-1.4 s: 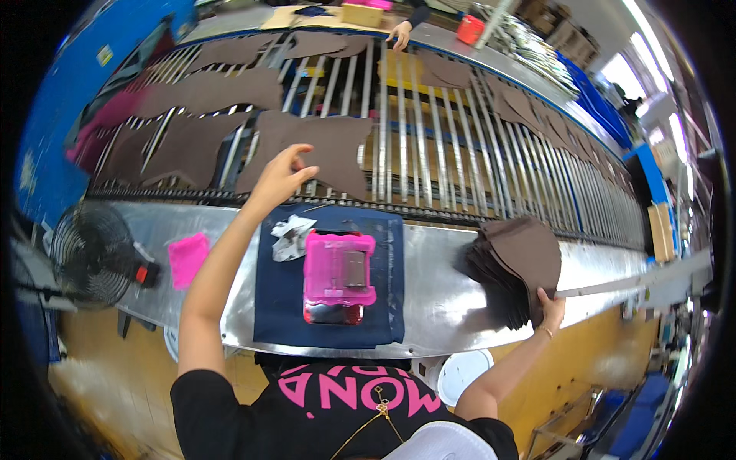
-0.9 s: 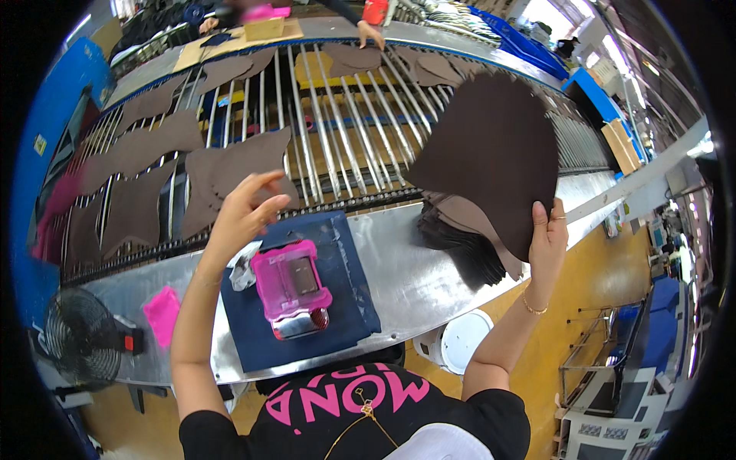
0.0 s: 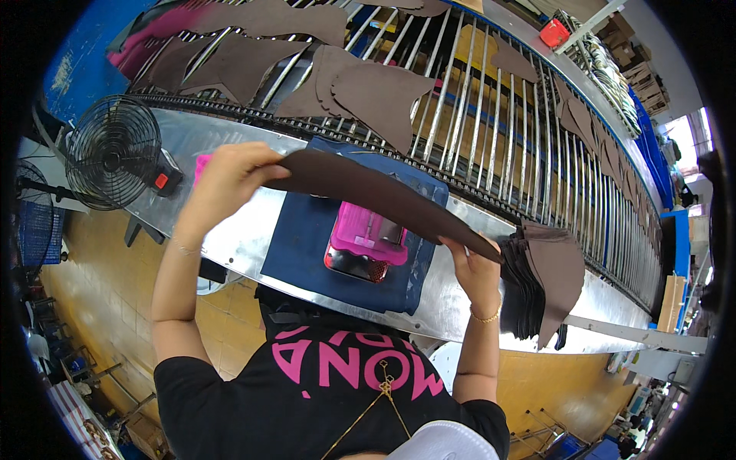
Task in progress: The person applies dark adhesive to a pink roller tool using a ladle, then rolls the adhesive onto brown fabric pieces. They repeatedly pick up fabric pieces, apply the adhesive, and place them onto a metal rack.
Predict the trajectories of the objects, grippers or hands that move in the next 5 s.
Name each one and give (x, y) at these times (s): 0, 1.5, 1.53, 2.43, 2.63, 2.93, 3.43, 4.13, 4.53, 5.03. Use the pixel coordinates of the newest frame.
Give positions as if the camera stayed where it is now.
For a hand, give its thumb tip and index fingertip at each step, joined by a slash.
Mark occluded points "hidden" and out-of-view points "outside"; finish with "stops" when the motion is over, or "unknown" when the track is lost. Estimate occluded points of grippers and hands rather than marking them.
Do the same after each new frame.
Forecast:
brown fabric piece: (385, 195) (364, 31) (366, 30) (360, 32) (360, 32) (360, 32) (360, 32) (360, 32) hidden hidden
pink roller tool: (370, 233) (370, 233) (370, 233) (370, 233) (370, 233) (383, 221) (392, 225) (493, 368) (454, 407) (449, 385)
left hand: (277, 171)/(276, 162) (342, 44)/(339, 42) (343, 44)/(341, 42) (334, 33)/(337, 39) (331, 145)/(352, 117) (362, 194)/(366, 177) (361, 173)/(377, 179) (523, 342)/(520, 325) (494, 363)/(471, 382) (463, 362)/(458, 365)
right hand: (452, 247)/(441, 230) (565, 283)/(574, 275) (565, 286)/(574, 278) (534, 312)/(541, 307) (476, 308)/(480, 302) (396, 270)/(419, 250) (396, 263)/(419, 246) (475, 383)/(496, 369) (454, 424)/(466, 408) (453, 375)/(455, 369)

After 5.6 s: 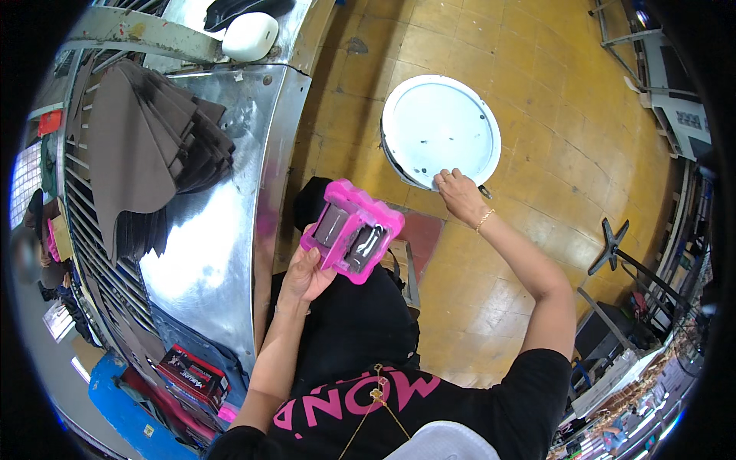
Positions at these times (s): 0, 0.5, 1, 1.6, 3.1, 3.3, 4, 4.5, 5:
pink roller tool: (352, 231) (350, 211) (372, 205) (362, 219) (375, 212) (375, 211) (393, 196) (437, 162) (456, 159)
white bucket lid: (442, 132) (454, 104) (452, 110) stops
metal ladle: (485, 192) (482, 187) (479, 184) (438, 171) (464, 199) (467, 204) (482, 206) (519, 194) (543, 196)
left hand: (316, 248)/(323, 224) (335, 242)/(332, 214) (357, 237)/(353, 210) (352, 251)/(350, 218) (375, 245)/(364, 215) (375, 244)/(364, 214) (392, 226)/(381, 195) (441, 199)/(423, 161) (466, 204)/(441, 156)
right hand: (447, 189)/(441, 180) (447, 148)/(445, 142) (480, 178)/(494, 178) (440, 191)/(442, 179) (485, 222)/(478, 214) (488, 228)/(482, 220) (510, 234)/(502, 224) (555, 267)/(547, 238) (554, 296)/(560, 259)

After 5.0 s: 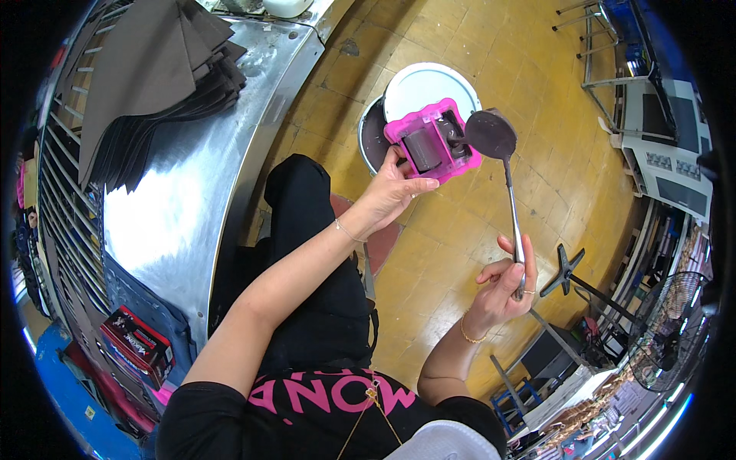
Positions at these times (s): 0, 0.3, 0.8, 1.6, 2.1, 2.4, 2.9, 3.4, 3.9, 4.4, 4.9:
pink roller tool: (432, 144) (435, 143) (437, 140) (425, 133) (349, 126) (325, 137) (322, 145) (320, 150) (325, 151) (337, 154) (380, 142)
metal ladle: (508, 184) (505, 184) (490, 180) (495, 175) (422, 168) (391, 158) (393, 169) (389, 168) (399, 176) (401, 222) (470, 187)
left hand: (437, 183)/(417, 143) (441, 186)/(420, 142) (444, 186)/(421, 138) (437, 179)/(410, 133) (359, 167)/(338, 133) (331, 175)/(312, 144) (328, 181)/(310, 152) (326, 186)/(308, 158) (329, 187)/(312, 159) (340, 190)/(325, 159) (385, 179)/(367, 147)
right hand: (520, 265)/(524, 235) (499, 267)/(513, 241) (475, 249)/(481, 229) (489, 263)/(500, 236) (440, 197)/(439, 184) (394, 171)/(395, 162) (414, 184)/(409, 178) (409, 181)/(404, 176) (417, 194)/(412, 187) (418, 241)/(414, 233) (504, 235)/(495, 217)

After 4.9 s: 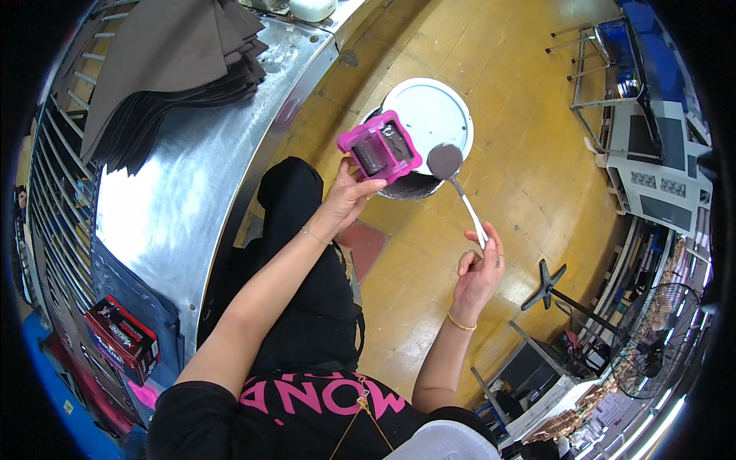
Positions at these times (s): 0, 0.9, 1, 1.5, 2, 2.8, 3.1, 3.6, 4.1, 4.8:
pink roller tool: (379, 149) (419, 144) (419, 144) (415, 139) (418, 148) (367, 137) (321, 142) (323, 147) (323, 152) (326, 158)
metal ladle: (462, 195) (495, 171) (496, 169) (491, 184) (482, 179) (477, 184) (402, 186) (406, 192) (395, 194) (416, 195)
left hand: (382, 184)/(366, 153) (424, 183)/(404, 138) (425, 184)/(405, 138) (421, 179)/(400, 135) (421, 187)/(403, 142) (370, 177)/(352, 142) (327, 177)/(310, 150) (327, 183)/(310, 154) (327, 188)/(311, 157) (327, 193)/(312, 162)
right hand: (493, 241)/(484, 225) (510, 248)/(512, 218) (510, 245)/(514, 216) (501, 258)/(507, 230) (501, 247)/(501, 221) (498, 239)/(495, 219) (409, 210)/(410, 198) (410, 209)/(411, 201) (402, 210)/(401, 204) (418, 214)/(418, 207)

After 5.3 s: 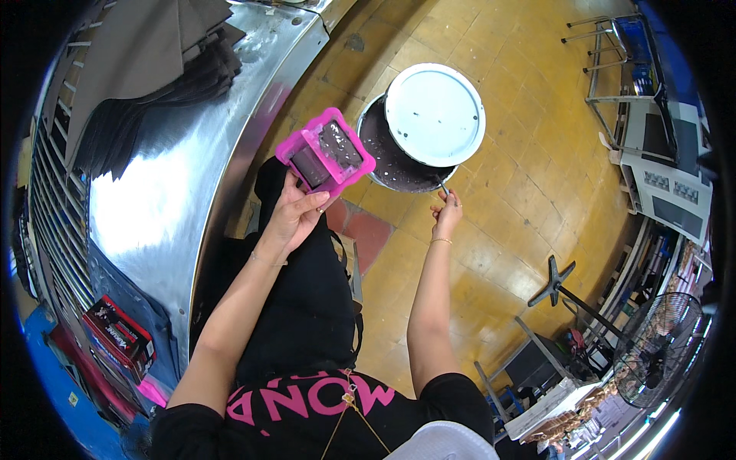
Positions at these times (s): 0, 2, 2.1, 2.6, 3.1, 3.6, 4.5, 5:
brown fabric piece: (127, 55) (127, 55) (127, 55) (127, 55) (127, 55) (127, 55) (135, 37) (108, 55)
pink roller tool: (325, 154) (256, 284) (234, 316) (152, 444) (124, 401) (106, 353) stops
left hand: (325, 196)/(311, 155) (283, 329)/(251, 255) (266, 358)/(233, 285) (171, 437)/(159, 397) (102, 374)/(108, 364) (79, 310)/(96, 309) (69, 312)/(89, 294) (65, 328)/(72, 302)
right hand: (451, 194)/(449, 188) (261, 310)/(232, 253) (255, 320)/(235, 239) (82, 378)/(108, 353) (101, 356)/(102, 339) (127, 344)/(116, 319) (169, 34)/(223, 4) (136, 4)/outside

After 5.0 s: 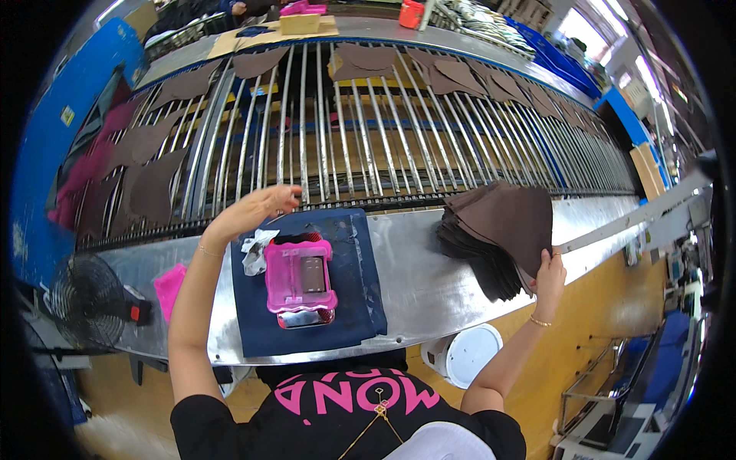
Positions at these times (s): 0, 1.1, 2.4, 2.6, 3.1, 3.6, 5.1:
brown fabric piece: (512, 221) (265, 243) (252, 159) (248, 166) stops
brown fabric piece: hidden (503, 223) (503, 223) (503, 223) (511, 225) (509, 224) (299, 254)
left hand: (289, 191)/(300, 192) (191, 273)/(194, 270) (186, 273)/(189, 270) (189, 265)/(191, 259) (217, 238)/(220, 228) (213, 248)/(215, 239) (229, 260)/(229, 257)
right hand: (545, 250)/(548, 251) (355, 267)/(338, 260) (293, 169)/(291, 161) (315, 161)/(322, 154) (530, 257)/(543, 265) (531, 256)/(548, 267) (389, 272)/(380, 264)

